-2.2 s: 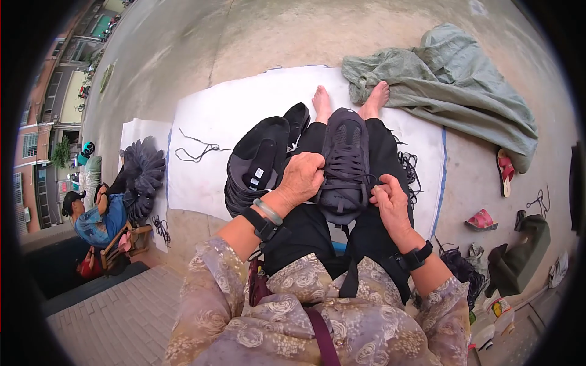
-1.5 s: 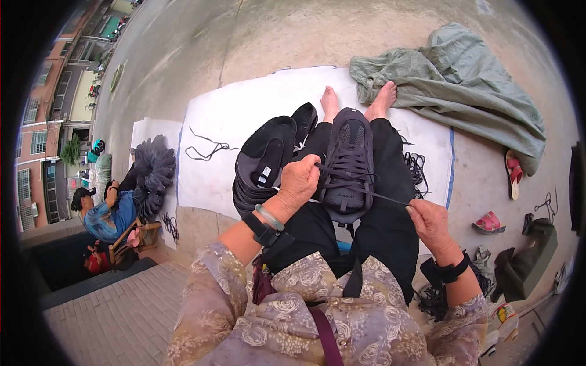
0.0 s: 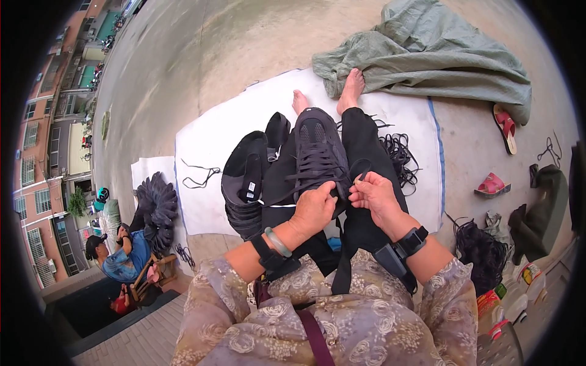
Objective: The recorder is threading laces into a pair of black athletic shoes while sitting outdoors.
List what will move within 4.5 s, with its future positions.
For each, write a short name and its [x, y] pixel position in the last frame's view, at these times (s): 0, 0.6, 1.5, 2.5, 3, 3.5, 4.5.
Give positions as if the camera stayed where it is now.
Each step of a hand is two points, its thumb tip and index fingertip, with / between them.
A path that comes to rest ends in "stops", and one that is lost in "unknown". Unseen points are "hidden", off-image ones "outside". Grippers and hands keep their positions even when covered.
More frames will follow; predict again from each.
black shoelace: [321, 168] [327, 165] [322, 169] [296, 177] [320, 165] [329, 162] [331, 161]
left hand: [333, 200]/[334, 186] [332, 196]/[333, 190] [319, 198]/[317, 200] [247, 198]/[247, 195] [283, 189]/[282, 202] [294, 187]/[300, 190] [306, 183]/[303, 189]
right hand: [356, 180]/[356, 184] [353, 177]/[351, 178] [356, 172]/[357, 172] [329, 195]/[329, 197] [316, 201]/[316, 192] [314, 199]/[315, 193] [316, 191]/[315, 192]

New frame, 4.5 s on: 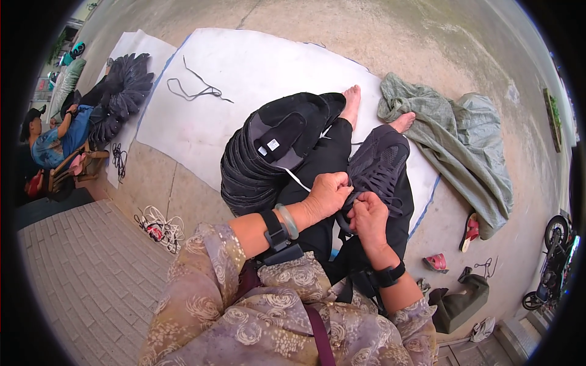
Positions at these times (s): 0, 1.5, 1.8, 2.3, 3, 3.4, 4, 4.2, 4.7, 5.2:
dark gray laced shoe upper: [377, 174] [372, 179] [372, 179] [368, 177] [363, 172] [366, 172] hidden hidden hidden hidden
dark gray shoe upper: [288, 131] [285, 131] [288, 132] [292, 126] [305, 141] [331, 165] [372, 176] [374, 178] [373, 178] [364, 172]
left hand: [351, 188]/[345, 191] [256, 122]/[251, 118] [258, 119]/[259, 118] [246, 122]/[236, 131] [282, 167]/[261, 164] [314, 221]/[294, 181] [360, 239]/[367, 232] [342, 239]/[351, 233] [337, 194]/[333, 185] [345, 201]/[337, 196]
right hand: [356, 201]/[352, 200] [392, 228]/[390, 231] [389, 229]/[387, 230] [378, 227]/[385, 228] [379, 211]/[386, 215] [377, 211]/[383, 215] [374, 228]/[396, 210] [359, 230]/[391, 205] [367, 229]/[402, 199] [373, 221]/[390, 192]

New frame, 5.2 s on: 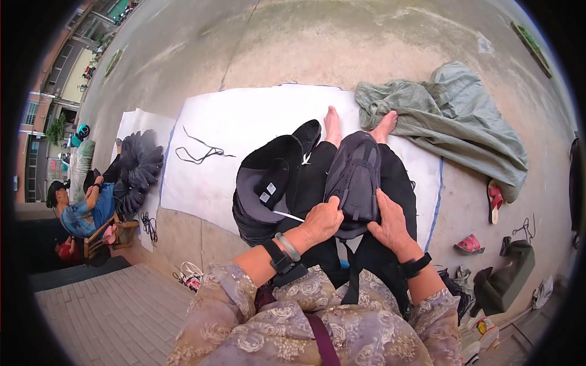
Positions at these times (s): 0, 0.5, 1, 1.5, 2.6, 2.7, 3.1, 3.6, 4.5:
dark gray shoe upper: [353, 181] [350, 180] [349, 188] [340, 193] [359, 186] stops
black shoelace: hidden hidden hidden [406, 199] [415, 212] [409, 211] [394, 215] [404, 207] [386, 210]
left hand: [339, 212]/[332, 210] [336, 215]/[333, 216] [335, 220]/[319, 219] [335, 232]/[317, 225] [327, 215]/[326, 217] [330, 212]/[330, 213] [361, 221]/[358, 218] [335, 217]/[331, 214] [357, 222]/[353, 219]
right hand: [372, 223]/[380, 190] [370, 224]/[377, 193] [415, 205]/[413, 200] [401, 134]/[400, 133] [481, 213]/[482, 219] [457, 213]/[462, 209] [404, 215]/[404, 217] [455, 201]/[455, 208] [399, 204]/[401, 204]

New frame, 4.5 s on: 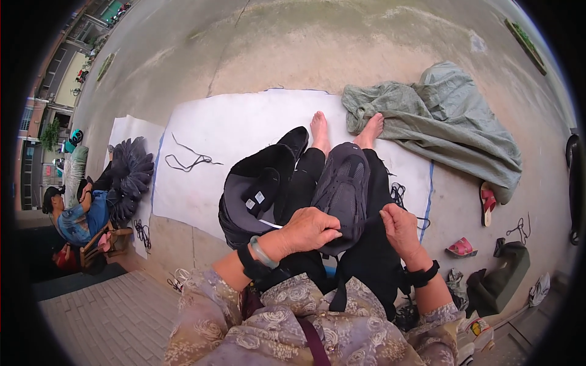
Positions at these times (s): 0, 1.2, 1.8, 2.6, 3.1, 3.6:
black shoelace: [368, 221] [372, 197] [373, 199] [365, 195] [356, 191] [353, 189]
left hand: [338, 235]/[334, 232] [343, 193]/[342, 182] [345, 198]/[344, 182] [331, 180]/[326, 182] [316, 199]/[332, 182] [325, 184]/[330, 180]
right hand: [382, 215]/[385, 215] [360, 192]/[363, 193] [356, 197]/[358, 198] [358, 193]/[359, 189] [365, 200]/[364, 192] [371, 202]/[370, 195]

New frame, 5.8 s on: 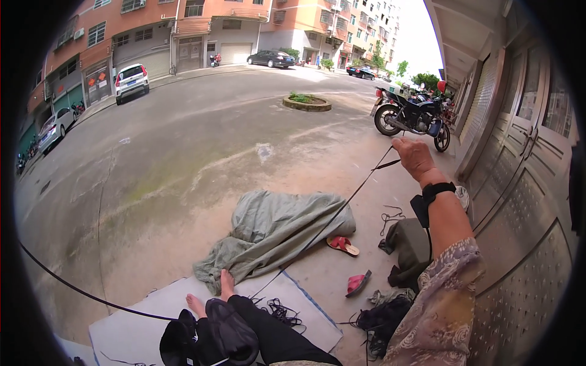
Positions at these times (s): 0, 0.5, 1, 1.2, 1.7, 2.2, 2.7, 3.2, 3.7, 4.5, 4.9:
black shoelace: [243, 304] [242, 305] [215, 306] [217, 318] [221, 323] [218, 321] [214, 326] [209, 326] [211, 323] [201, 326] [202, 332]
stack of black shoe uppers: [178, 342] [178, 342] [178, 342] [178, 342] [178, 342] [178, 342] [178, 342] [178, 342] [178, 342] [178, 342] outside
right hand: [403, 148]/[398, 146] [431, 122]/[427, 121] [412, 169]/[412, 173] [329, 279]/[333, 282] [239, 318]/[238, 318] [238, 320]/[238, 318] [238, 326]/[239, 319] [229, 340]/[223, 326] [228, 338]/[222, 321] [236, 338]/[227, 322] [239, 335]/[231, 320]

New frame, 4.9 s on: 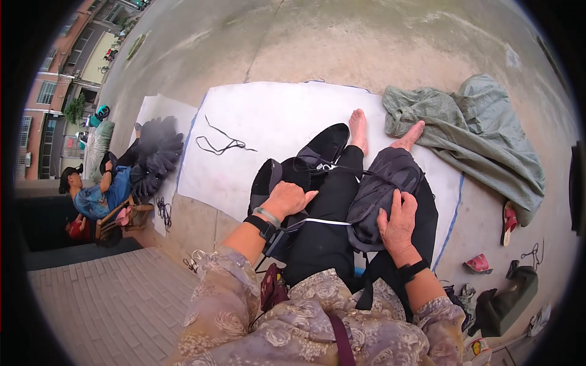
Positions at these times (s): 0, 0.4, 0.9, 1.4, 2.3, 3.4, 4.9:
black shoelace: [348, 170] [359, 172] [372, 179] [372, 179] [372, 179] [372, 179] [394, 195]
stack of black shoe uppers: [277, 197] [289, 190] [285, 199] [283, 201] [271, 184] [283, 193] [283, 193]
white cord: [327, 221] [341, 225] [316, 238] [315, 238] hidden [314, 225] hidden
left hand: [311, 195]/[293, 202] [334, 232]/[339, 216] [346, 265]/[343, 254] [362, 257]/[364, 229] [373, 209]/[366, 194] [354, 221]/[349, 201] [381, 199]/[382, 162]
right hand: [383, 212]/[396, 191] [382, 212]/[395, 190] [377, 211]/[387, 188] [379, 204]/[385, 182] [385, 205]/[396, 184] [386, 228]/[393, 203] [400, 206]/[397, 194]

